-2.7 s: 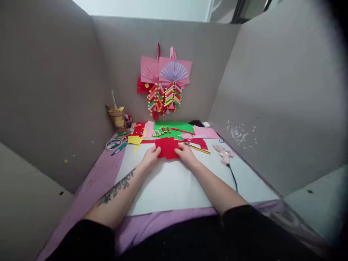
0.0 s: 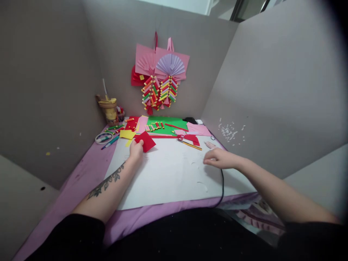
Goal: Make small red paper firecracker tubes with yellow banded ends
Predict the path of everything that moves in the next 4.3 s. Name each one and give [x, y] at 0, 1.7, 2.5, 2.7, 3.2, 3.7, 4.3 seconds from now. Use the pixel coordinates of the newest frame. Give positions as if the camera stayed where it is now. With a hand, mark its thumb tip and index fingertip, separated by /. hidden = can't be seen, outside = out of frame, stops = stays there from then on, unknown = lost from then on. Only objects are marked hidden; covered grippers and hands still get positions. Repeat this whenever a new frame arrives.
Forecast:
red paper square: [145, 141] [144, 143] [152, 146] stops
red paper square: [145, 141] [144, 143] [151, 145] stops
left hand: [143, 140]/[142, 138] [141, 141]/[140, 138] [153, 144]/[151, 140] [154, 144]/[152, 138] [147, 144]/[147, 143] [150, 145]/[149, 147] [147, 142]/[146, 146]
right hand: [204, 163]/[204, 166] [204, 158]/[202, 156] [158, 145]/[160, 144] [160, 143]/[158, 140] [160, 143]/[160, 142] [156, 141]/[155, 142] [168, 138]/[168, 142]

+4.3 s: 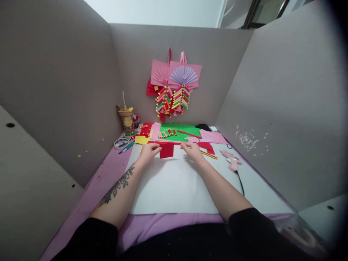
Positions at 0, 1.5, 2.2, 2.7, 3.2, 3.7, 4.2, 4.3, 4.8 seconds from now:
red paper square: [166, 150] [178, 146] [175, 148] [168, 149] [168, 150] [167, 149] [169, 154] stops
red paper square: [166, 150] [146, 137] [142, 147] stops
left hand: [161, 148]/[160, 152] [144, 139]/[144, 139] [157, 143]/[155, 147] [166, 152]/[164, 147] [159, 143]/[156, 151] [160, 142]/[156, 151] [165, 151]/[162, 154] stops
right hand: [181, 145]/[181, 148] [181, 146]/[184, 147] [179, 147]/[182, 150] [173, 153]/[172, 152] [177, 149]/[180, 154] [178, 145]/[179, 152] [173, 150]/[176, 154] stops

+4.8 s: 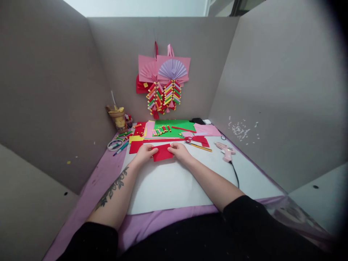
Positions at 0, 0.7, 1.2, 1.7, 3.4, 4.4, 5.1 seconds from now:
yellow paper square: [136, 138] [136, 138] [136, 138] [136, 138] [137, 136] hidden [140, 154]
small red paper tube with yellow ends: hidden hidden hidden hidden [169, 128] [172, 129] [174, 152]
left hand: [158, 150]/[156, 152] [157, 148]/[155, 151] [159, 154]/[158, 150] [159, 157]/[159, 156] [136, 133]/[136, 133] [154, 155]/[157, 151] [161, 161]/[165, 160]
right hand: [168, 148]/[172, 151] [172, 148]/[170, 142] [172, 148]/[170, 143] [173, 151]/[169, 148] [166, 158]/[161, 156] [174, 133]/[175, 129] [179, 160]/[171, 146]

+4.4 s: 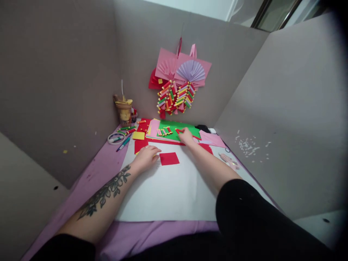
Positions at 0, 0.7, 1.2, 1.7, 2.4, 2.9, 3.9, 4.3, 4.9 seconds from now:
small red paper tube with yellow ends: [179, 131] [179, 156] [179, 156] [178, 139] [173, 130] stops
left hand: [158, 156]/[161, 152] [165, 163]/[167, 162] [164, 163]/[167, 163] unknown
right hand: [180, 136]/[181, 132] [182, 165]/[175, 149] [182, 165]/[176, 148] [180, 146]/[176, 135] [179, 133]/[174, 124] [164, 174]/[165, 158] [165, 176]/[165, 159] [171, 159]/[172, 149] [172, 158]/[172, 158]

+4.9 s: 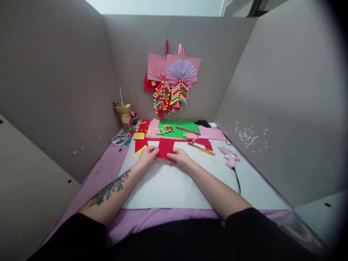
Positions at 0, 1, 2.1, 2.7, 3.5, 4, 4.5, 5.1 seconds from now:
red paper square: [165, 149] [161, 152] [154, 141] [159, 142] [161, 143] [160, 141] [162, 143] [164, 150]
left hand: [160, 150]/[160, 152] [162, 154]/[160, 150] [153, 145]/[156, 141] [160, 151]/[161, 144] [161, 150]/[163, 147] [162, 150]/[161, 147] [163, 150]/[159, 150] [163, 153]/[162, 150]
right hand: [167, 153]/[168, 154] [172, 155]/[167, 155] [170, 145]/[167, 144] [167, 149]/[169, 146] [169, 149]/[168, 147] [166, 152]/[167, 147] [167, 150]/[170, 148] [166, 151]/[167, 149]

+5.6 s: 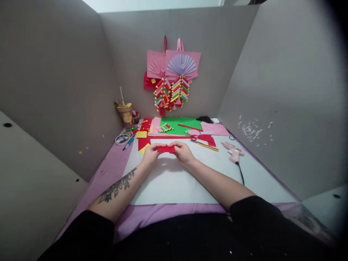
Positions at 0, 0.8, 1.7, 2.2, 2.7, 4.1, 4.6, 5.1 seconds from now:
red paper square: [166, 149] [160, 144] [165, 143] [168, 143] [167, 143] [158, 143] [160, 144] [156, 140]
right hand: [171, 148]/[170, 147] [169, 153]/[165, 150] [171, 147]/[171, 145] [172, 145]/[176, 140] [172, 145]/[173, 144] unknown

